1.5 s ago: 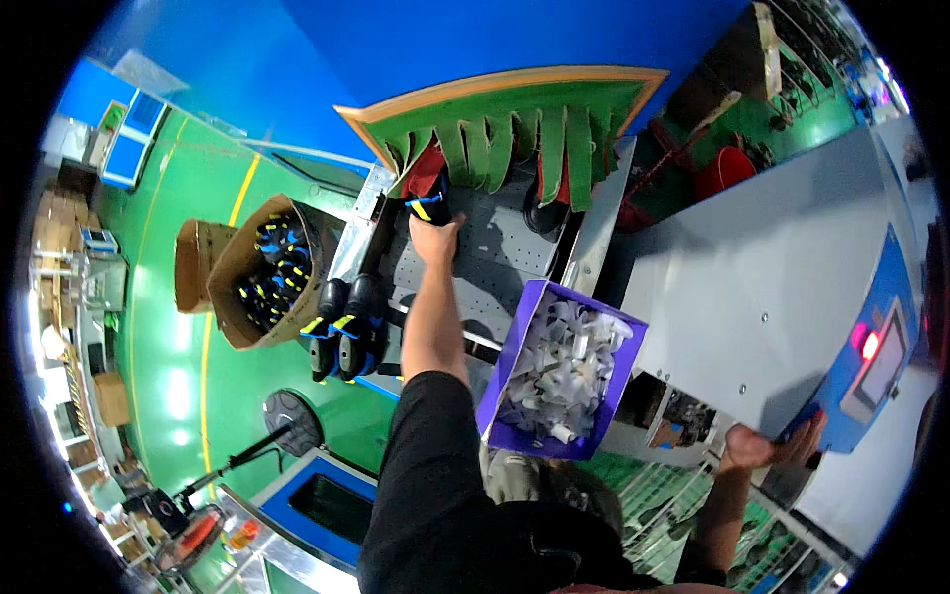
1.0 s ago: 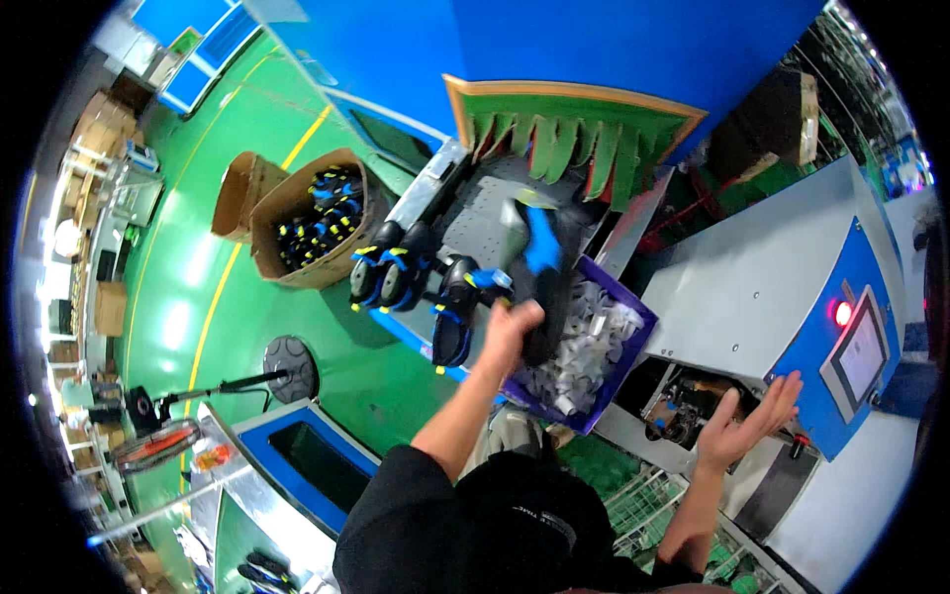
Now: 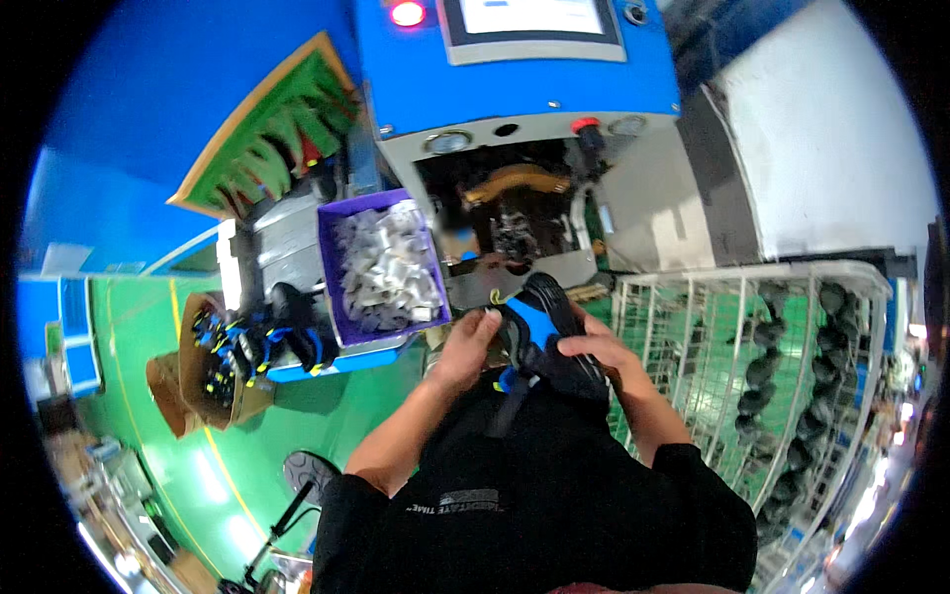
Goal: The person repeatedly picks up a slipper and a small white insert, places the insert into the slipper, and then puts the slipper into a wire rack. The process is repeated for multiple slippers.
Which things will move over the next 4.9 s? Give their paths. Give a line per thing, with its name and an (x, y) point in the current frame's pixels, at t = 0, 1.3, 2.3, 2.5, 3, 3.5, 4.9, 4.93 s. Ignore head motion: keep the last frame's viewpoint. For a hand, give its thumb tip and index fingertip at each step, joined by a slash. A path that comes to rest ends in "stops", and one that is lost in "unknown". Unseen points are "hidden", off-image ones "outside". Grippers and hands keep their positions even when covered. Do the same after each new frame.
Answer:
black and blue slipper: (549, 339) (537, 232) (504, 344) (525, 343) (537, 344) (463, 336) (523, 328) (507, 332)
gray-green shoe last: (506, 339) hidden (598, 296) (741, 403) (722, 446) (731, 465) hidden hidden
left hand: (499, 314)/(500, 318) (406, 294)/(402, 296) (475, 318)/(481, 324) (500, 325)/(498, 327) (516, 330)/(511, 321) (426, 324)/(420, 332) (484, 322)/(482, 312) (469, 323)/(469, 313)
right hand: (561, 345)/(556, 301) (526, 238)/(553, 191) (598, 355)/(621, 315) (704, 416)/(724, 419) (723, 442)/(736, 447) (741, 436)/(750, 448) (730, 466)/(737, 466) (732, 466)/(738, 467)

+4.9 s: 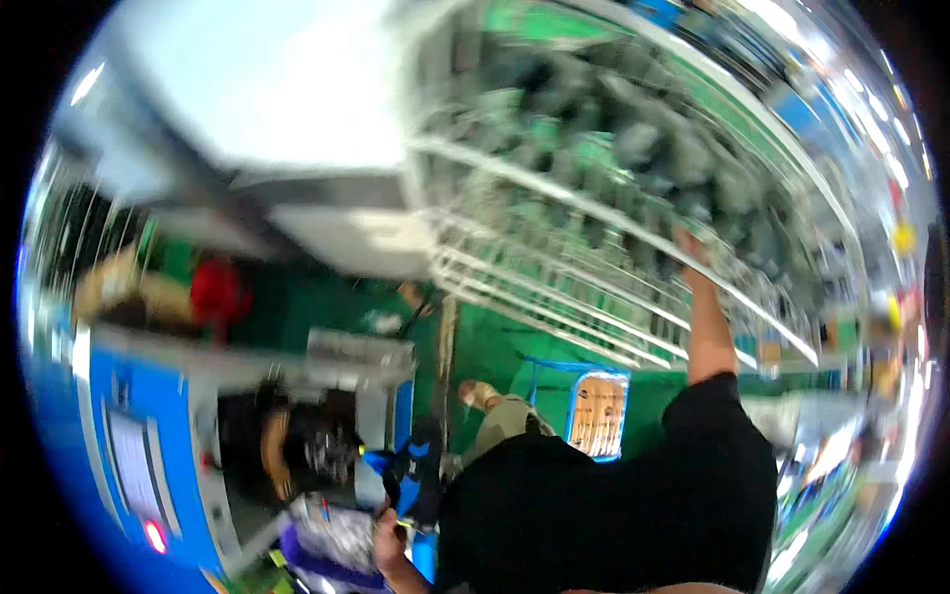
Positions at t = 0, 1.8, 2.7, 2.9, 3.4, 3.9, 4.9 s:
black and blue slipper: (279, 531) (279, 531) (311, 575) (337, 586) (344, 527) (393, 485) (316, 449)
gray-green shoe last: hidden hidden (292, 579) outside (344, 566) (377, 512) hidden
left hand: (388, 512)/(387, 499) outside (314, 579)/(312, 582) outside (348, 561)/(365, 558) (358, 512)/(363, 507) (344, 542)/(343, 550)
right hand: (678, 238)/(685, 226) (214, 530)/(192, 528) (230, 539)/(203, 524) (318, 588)/(268, 564) (341, 551)/(301, 507) (379, 484)/(358, 455) (313, 456)/(269, 421)

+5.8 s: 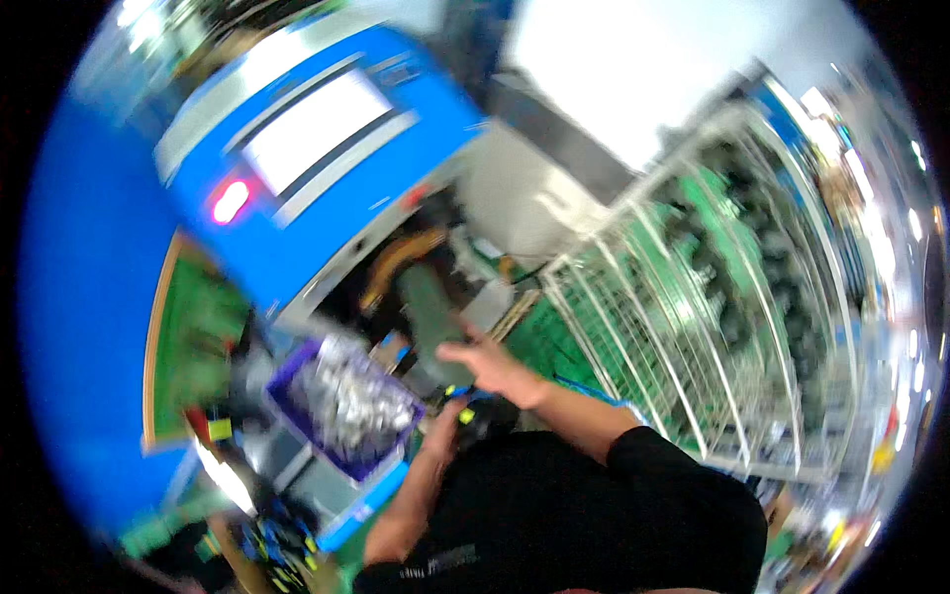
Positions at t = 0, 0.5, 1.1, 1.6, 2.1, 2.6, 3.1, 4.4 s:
black and blue slipper: (481, 417) (507, 378) (476, 406) (320, 506) stops
black and blue slipper: (234, 428) (234, 428) (234, 428) (234, 428) (243, 437) (267, 455) (454, 421) (434, 315)
gray-green shoe last: (430, 316) (742, 357) hidden hidden hidden hidden hidden hidden
left hand: (459, 396)/(468, 399) (486, 369)/(475, 373) (433, 416)/(427, 408) (359, 513)/(355, 521) (241, 423)/(236, 440) (293, 469)/(290, 452) (440, 443)/(429, 432) (433, 346)/(444, 347)
right hand: (454, 360)/(448, 327) (720, 366)/(741, 373) (747, 344)/(757, 344) (427, 291)/(409, 274) (294, 314)/(278, 271) (310, 343)/(282, 310) (438, 394)/(434, 411) (434, 319)/(416, 266)

